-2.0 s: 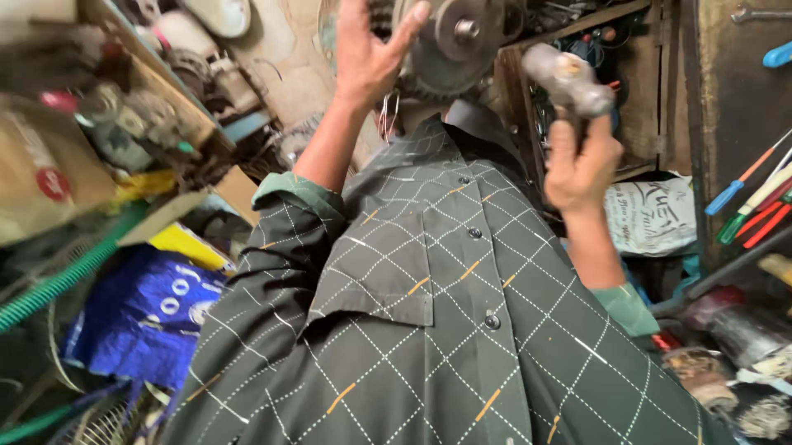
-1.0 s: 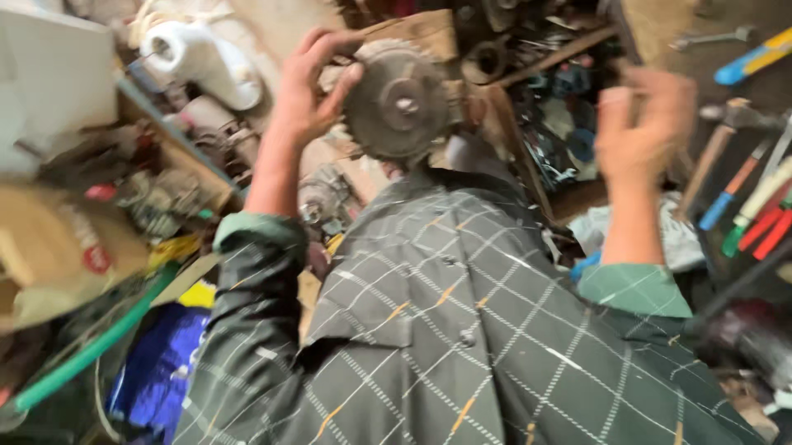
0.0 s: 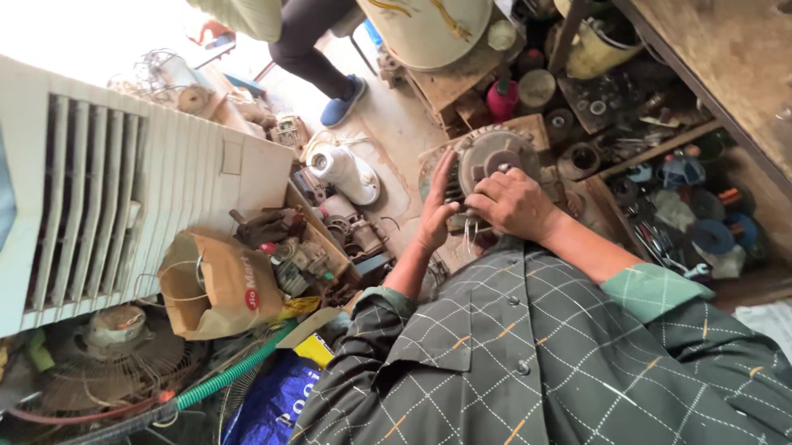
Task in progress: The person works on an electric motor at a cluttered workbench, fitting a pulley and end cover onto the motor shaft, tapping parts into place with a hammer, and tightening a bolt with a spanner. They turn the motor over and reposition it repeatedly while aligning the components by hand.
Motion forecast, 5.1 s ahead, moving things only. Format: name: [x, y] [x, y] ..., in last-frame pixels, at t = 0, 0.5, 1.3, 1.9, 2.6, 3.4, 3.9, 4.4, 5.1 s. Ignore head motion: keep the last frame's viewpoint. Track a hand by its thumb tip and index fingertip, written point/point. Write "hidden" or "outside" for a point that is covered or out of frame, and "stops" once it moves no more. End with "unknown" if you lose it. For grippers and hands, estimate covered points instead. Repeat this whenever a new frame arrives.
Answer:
left hand: [458, 207]/[451, 153] [460, 207]/[454, 149] [485, 209]/[468, 196] [484, 207]/[466, 194] [485, 213]/[465, 205] [493, 210]/[475, 201] [490, 211]/[472, 202] [490, 208]/[472, 201] [475, 198]/[462, 183]
right hand: [470, 212]/[472, 201] [470, 205]/[482, 196] [530, 198]/[536, 191] [528, 201]/[538, 193] [537, 206]/[546, 197] [557, 201]/[574, 194] [543, 204]/[566, 199] [542, 198]/[563, 196] [532, 202]/[552, 197]

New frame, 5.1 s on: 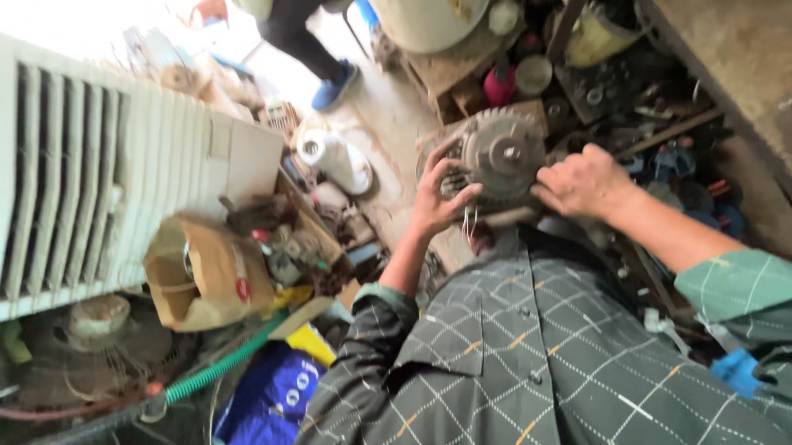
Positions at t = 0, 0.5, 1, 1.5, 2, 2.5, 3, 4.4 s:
grey finned electric motor: [501, 157] [496, 162] [497, 162] [495, 167] [494, 166] [496, 167] [502, 168] [502, 173]
left hand: [480, 186]/[466, 170] [475, 131]/[461, 126] [465, 135]/[475, 124] [464, 140]/[471, 129] [456, 140]/[463, 130] [467, 139]/[467, 128] [462, 155]/[458, 137] [509, 223]/[451, 172]
right hand: [536, 192]/[556, 186] [530, 192]/[549, 189] [535, 195]/[549, 188] [530, 200]/[545, 195] [530, 200]/[545, 195] [534, 200]/[540, 191] [536, 202]/[546, 198] [533, 140]/[547, 133]

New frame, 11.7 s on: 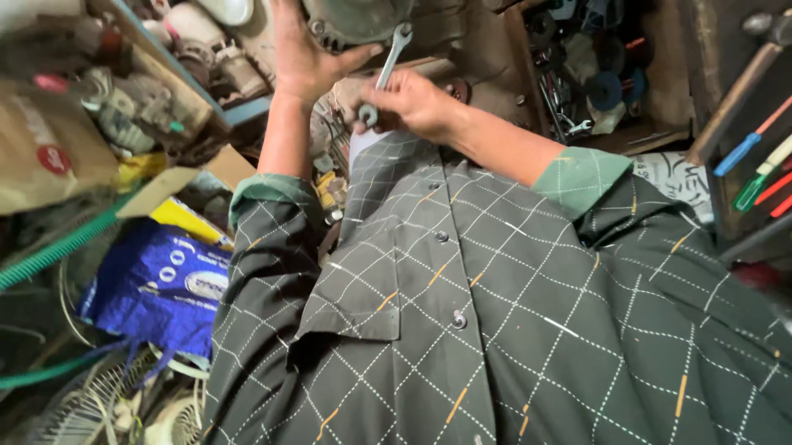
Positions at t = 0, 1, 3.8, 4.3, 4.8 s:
grey finned electric motor: [359, 12] [369, 24] hidden hidden [387, 5]
steel open-ended spanner: [385, 74] [469, 49] [471, 42] [467, 51] [463, 61]
left hand: [373, 47]/outside [390, 58]/outside unknown
right hand: [366, 105]/[359, 120] [484, 54]/[488, 60] [479, 52]/[473, 52] unknown

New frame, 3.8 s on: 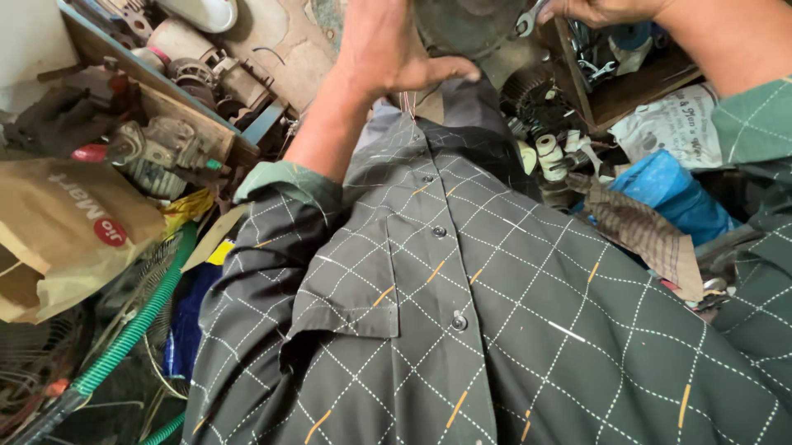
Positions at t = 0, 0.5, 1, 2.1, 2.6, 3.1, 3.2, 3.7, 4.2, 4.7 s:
grey finned electric motor: hidden hidden outside [471, 14] [476, 7] outside outside outside outside outside
steel open-ended spanner: [536, 12] [537, 24] [537, 37] hidden hidden hidden outside outside outside outside

